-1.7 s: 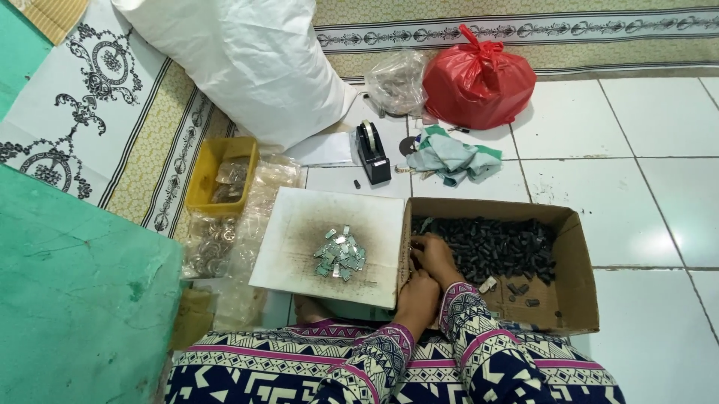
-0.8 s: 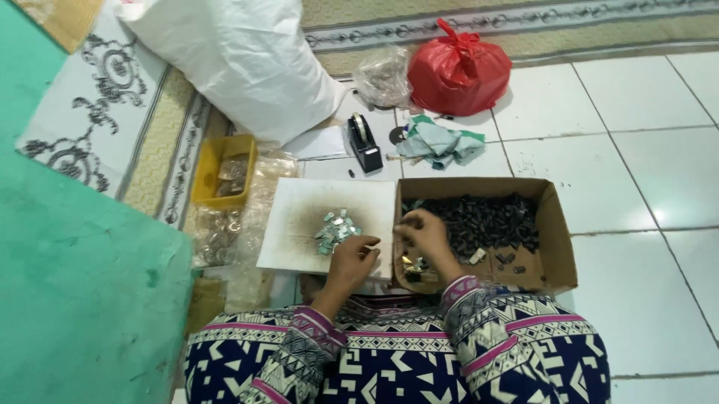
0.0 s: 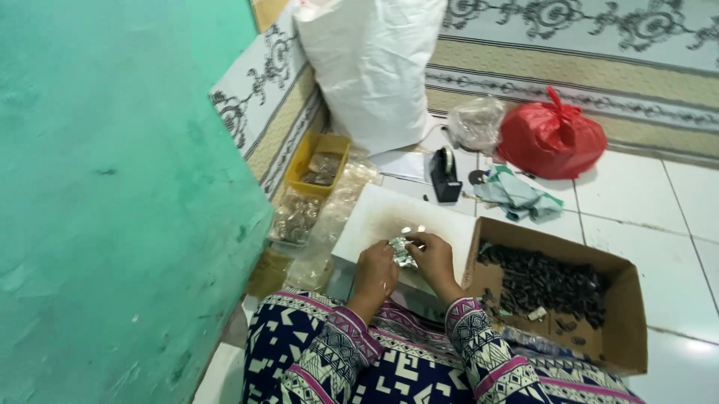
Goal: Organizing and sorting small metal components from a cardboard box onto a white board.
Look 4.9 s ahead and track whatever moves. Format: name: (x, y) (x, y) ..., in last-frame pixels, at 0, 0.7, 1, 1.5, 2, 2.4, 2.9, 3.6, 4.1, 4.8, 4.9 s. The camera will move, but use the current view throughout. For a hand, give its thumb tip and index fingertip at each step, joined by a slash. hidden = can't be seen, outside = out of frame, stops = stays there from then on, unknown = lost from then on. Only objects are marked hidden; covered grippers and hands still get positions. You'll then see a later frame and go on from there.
small clear plastic bag: hidden hidden (324, 211) (312, 218) (389, 260) (390, 290) (386, 281) (379, 279) (392, 279) (366, 243) (357, 230)
left hand: (392, 262)/(394, 250) (300, 220)/(305, 223) (314, 222)/(317, 225) (306, 229)/(306, 223) (372, 263)/(373, 251) (389, 290)/(381, 284) (373, 289)/(371, 276) (367, 271)/(364, 264) (389, 289)/(387, 266) (352, 250)/(361, 239) (345, 237)/(351, 224)
right hand: (408, 247)/(407, 238) (322, 231)/(317, 216) (318, 222)/(322, 217) (318, 218)/(318, 203) (405, 261)/(407, 257) (390, 292)/(398, 287) (383, 293)/(394, 275) (391, 287)/(385, 264) (395, 284)/(409, 246) (379, 251)/(380, 224) (393, 241)/(398, 220)

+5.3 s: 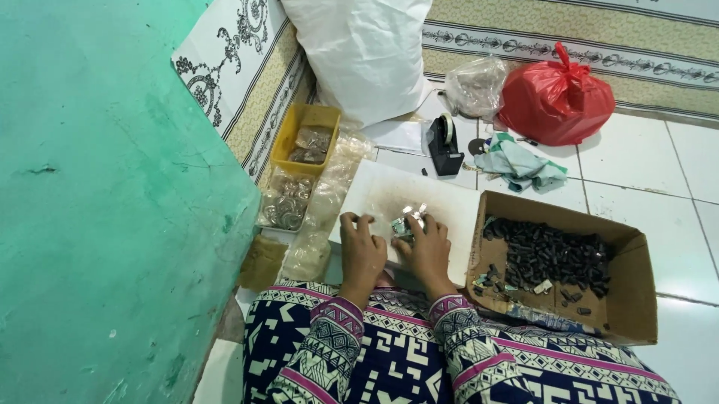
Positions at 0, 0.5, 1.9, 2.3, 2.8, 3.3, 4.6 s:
small clear plastic bag: (370, 224) (365, 228) (372, 231) (365, 223) (351, 221) (375, 229) (367, 231)
left hand: (371, 239)/(369, 221) (369, 236)/(368, 224) (377, 237)/(375, 219) (368, 232)/(363, 210) (354, 228)/(345, 206) (381, 239)/(376, 213) (372, 237)/(370, 218)
right hand: (394, 243)/(408, 218) (418, 229)/(412, 219) (379, 229)/(374, 215) (393, 219)/(388, 204) (386, 261)/(386, 258) (389, 228)/(384, 217) (420, 223)/(412, 215)

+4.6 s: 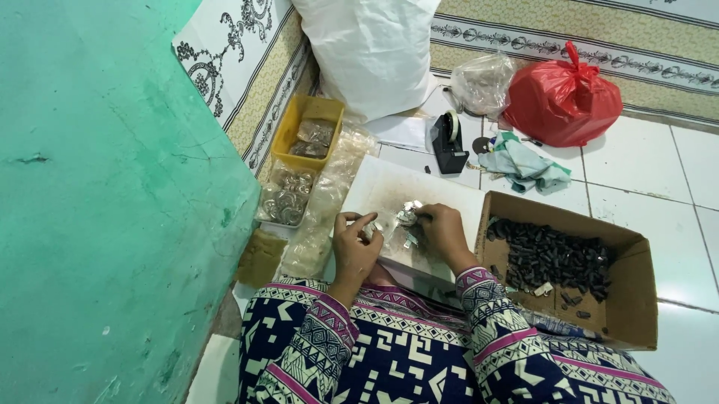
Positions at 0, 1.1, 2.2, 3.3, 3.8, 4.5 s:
left hand: (374, 235)/(374, 215) (380, 234)/(373, 215) (374, 235)/(369, 210) (382, 236)/(372, 206) (378, 235)/(371, 207) (361, 226)/(360, 208)
right hand: (424, 221)/(415, 213) (382, 228)/(374, 219) (419, 240)/(415, 225) (402, 206)/(408, 190) (385, 223)/(380, 205) (387, 229)/(394, 205)

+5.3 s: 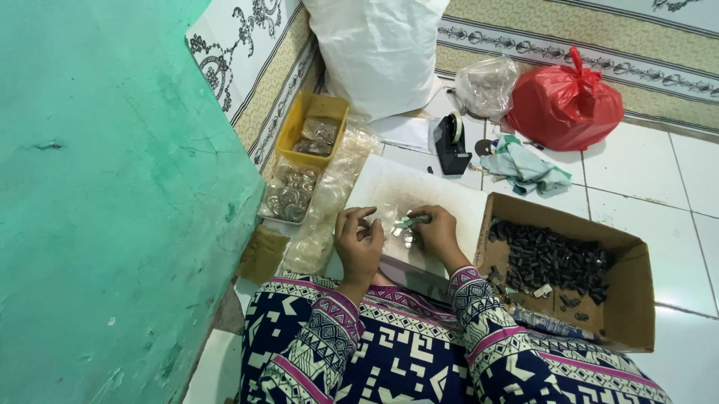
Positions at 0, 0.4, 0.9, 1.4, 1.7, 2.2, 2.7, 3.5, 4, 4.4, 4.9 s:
small clear plastic bag: (382, 223) (383, 224) (378, 225) (378, 224) (377, 225) (367, 226) (372, 226) (387, 227) stops
left hand: (376, 221)/(375, 206) (382, 225)/(374, 207) (379, 224)/(373, 204) (379, 225)/(373, 205) (380, 224)/(374, 205) (362, 220)/(356, 206) (362, 220)/(362, 209) (381, 224)/(382, 213) (387, 226)/(382, 210) (386, 226)/(380, 207) (381, 223)/(374, 206)
right hand: (415, 227)/(411, 215) (418, 217)/(421, 202) (389, 220)/(382, 208) (387, 221)/(382, 200) (388, 221)/(383, 211) (423, 238)/(422, 213) (412, 229)/(412, 215) (410, 231)/(411, 216) (423, 211)/(429, 198) (397, 221)/(396, 208) (416, 219)/(413, 204)

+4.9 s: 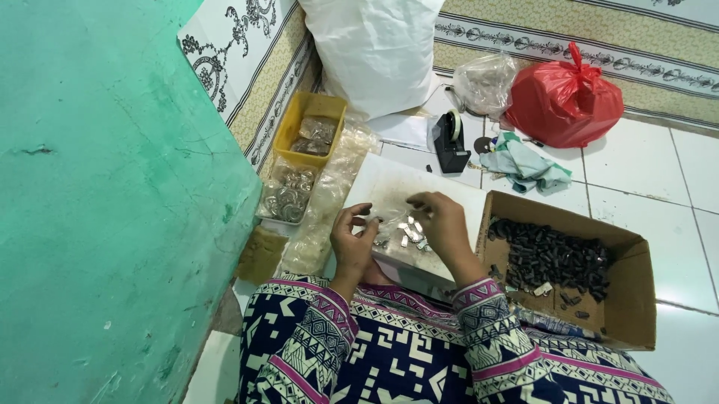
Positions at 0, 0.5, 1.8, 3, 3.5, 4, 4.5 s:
pile of small shiny metal pieces: (409, 233) (404, 231) (385, 237) (377, 241) stops
right hand: (411, 217)/(408, 202) (419, 236)/(420, 219) (431, 217)/(428, 209) (392, 215)/(377, 198) (402, 210)/(389, 192) (403, 240)/(398, 231) (407, 242)/(405, 231)

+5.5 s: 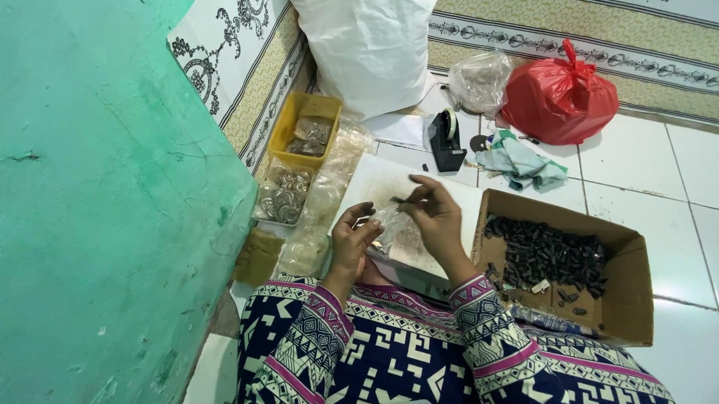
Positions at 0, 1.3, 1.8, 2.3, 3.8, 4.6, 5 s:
small clear plastic bag: (390, 229) (415, 244) (439, 239) (439, 228) (424, 227) (432, 223) (436, 223)
pile of small shiny metal pieces: (380, 245) (423, 268) hidden hidden (421, 245) (425, 241) (431, 237)
left hand: (379, 223)/(370, 204) (411, 270)/(412, 253) (413, 254)/(418, 244) (427, 266)/(424, 246) (417, 200)/(418, 195) stops
right hand: (399, 206)/(411, 180) (418, 239)/(418, 234) (472, 214)/(469, 211) (463, 194)/(464, 183) (443, 196)/(446, 188) (466, 198)/(463, 186) (456, 173)/(445, 160)

